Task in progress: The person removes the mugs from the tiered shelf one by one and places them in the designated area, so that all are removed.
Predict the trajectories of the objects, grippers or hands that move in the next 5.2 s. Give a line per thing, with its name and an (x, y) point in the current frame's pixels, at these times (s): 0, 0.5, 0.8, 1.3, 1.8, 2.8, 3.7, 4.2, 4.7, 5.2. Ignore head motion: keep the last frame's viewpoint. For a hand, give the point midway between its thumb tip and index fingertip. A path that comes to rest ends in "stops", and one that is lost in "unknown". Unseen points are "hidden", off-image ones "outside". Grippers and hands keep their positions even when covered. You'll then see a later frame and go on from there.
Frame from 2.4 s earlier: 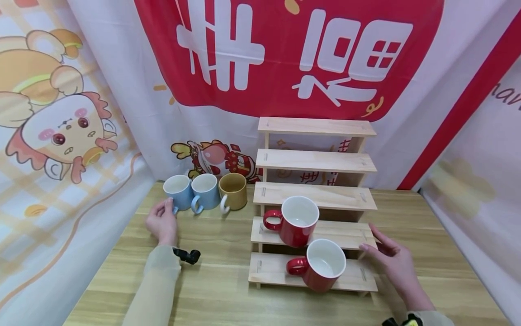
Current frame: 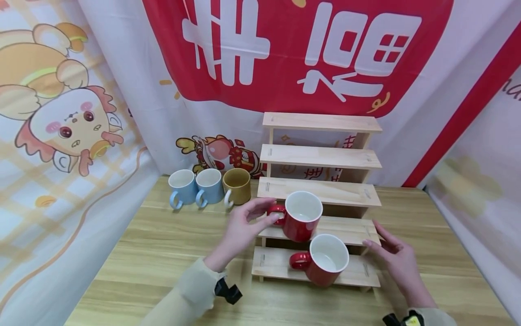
red mug with white interior: (302, 216) (302, 216) (302, 216) (301, 216) (295, 215) (219, 201) (173, 211) (163, 216) stops
left hand: (273, 207) (279, 206) (278, 205) (276, 207) (268, 208) (193, 204) (152, 219) (144, 224) (142, 225) (136, 219)

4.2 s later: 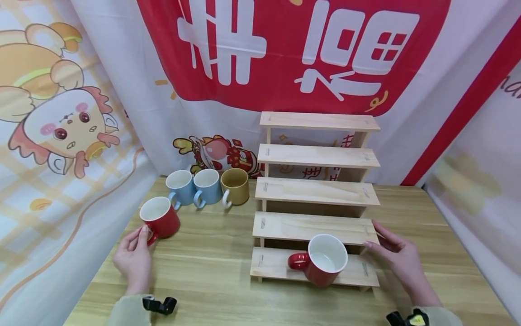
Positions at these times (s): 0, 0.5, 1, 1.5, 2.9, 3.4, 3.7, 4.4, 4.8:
left hand: (142, 225) (140, 227) (134, 220) (150, 202) (287, 255) (296, 262) stops

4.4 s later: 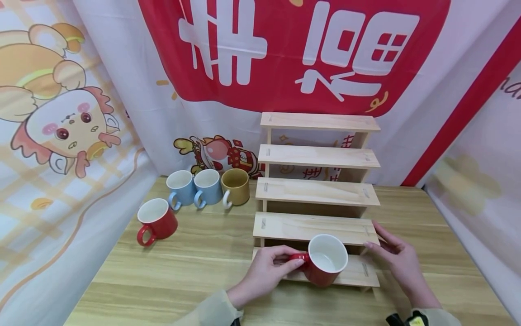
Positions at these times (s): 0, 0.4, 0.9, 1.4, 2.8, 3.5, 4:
red mug with white interior: (326, 260) (323, 261) (312, 255) (279, 238) (188, 219) stops
left hand: (300, 259) (297, 260) (284, 257) (251, 243) (170, 231) (170, 229) (199, 220)

